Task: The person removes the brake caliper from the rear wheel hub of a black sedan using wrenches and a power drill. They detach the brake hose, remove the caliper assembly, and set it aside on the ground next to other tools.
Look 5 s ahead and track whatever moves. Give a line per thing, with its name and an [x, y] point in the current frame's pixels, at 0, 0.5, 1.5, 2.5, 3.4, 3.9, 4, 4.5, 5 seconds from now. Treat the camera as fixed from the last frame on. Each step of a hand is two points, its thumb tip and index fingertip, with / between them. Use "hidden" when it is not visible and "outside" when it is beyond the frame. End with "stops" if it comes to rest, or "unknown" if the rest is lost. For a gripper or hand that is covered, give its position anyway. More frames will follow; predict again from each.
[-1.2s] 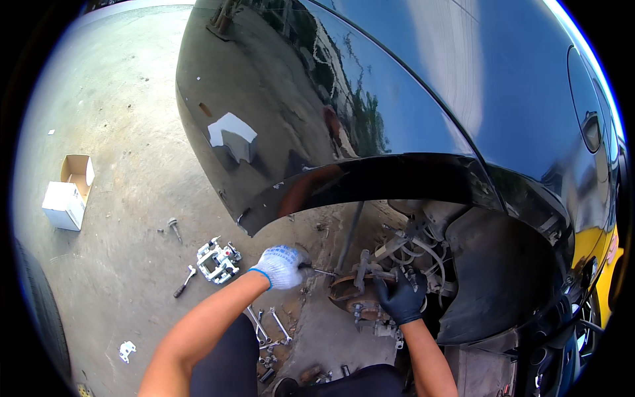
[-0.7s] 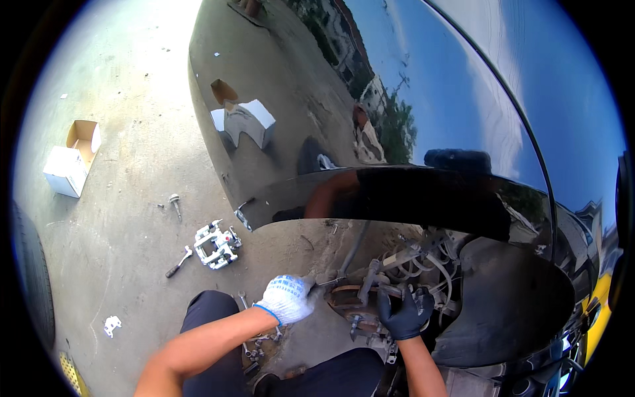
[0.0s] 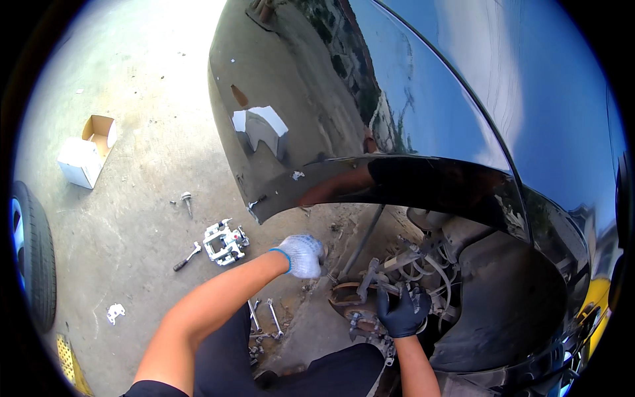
black-handled screwdriver: [322, 273] [323, 271] hidden [227, 278] [167, 325] [197, 330] stops
dark worn brake pad: [346, 295] [346, 295] hidden [304, 312] [146, 339] [158, 302] [171, 293] [274, 303] [279, 316]
rusty orange brake pad: hidden hidden hidden hidden hidden [289, 297] [279, 309] [296, 316] [297, 330]
left hand: [320, 269]/[314, 265] [322, 275]/[317, 270] [342, 279]/[353, 274] [229, 293]/[226, 293] [156, 352]/[156, 348] [160, 314]/[160, 314] [176, 305]/[175, 300] [273, 301]/[284, 298] [271, 299]/[289, 307]
right hand: [383, 289]/[400, 287] [382, 290]/[399, 287] [382, 288]/[399, 287] [297, 315]/[299, 307] [320, 263]/[325, 259] [288, 302]/[288, 300] [277, 315]/[278, 312] [294, 327]/[301, 316] [307, 337]/[305, 328]

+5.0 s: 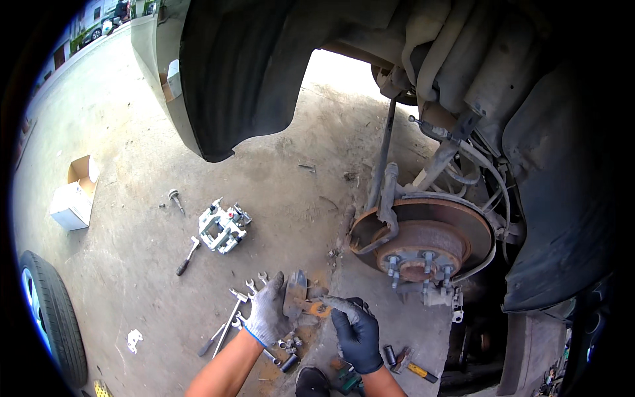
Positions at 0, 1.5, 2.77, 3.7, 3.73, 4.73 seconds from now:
dark worn brake pad: [295, 294] [342, 357] [332, 344] stops
small metal clip: hidden hidden [314, 299] [343, 258] [343, 258] [346, 253]
left hand: [278, 273]/[307, 278] [343, 339]/[340, 328] [311, 315]/[310, 310] [327, 298]/[331, 303] [327, 297]/[331, 304] [326, 293]/[330, 296]
right hand: [334, 313]/[328, 300] [371, 353]/[386, 342] [327, 305]/[323, 292] [334, 262]/[336, 260] stops

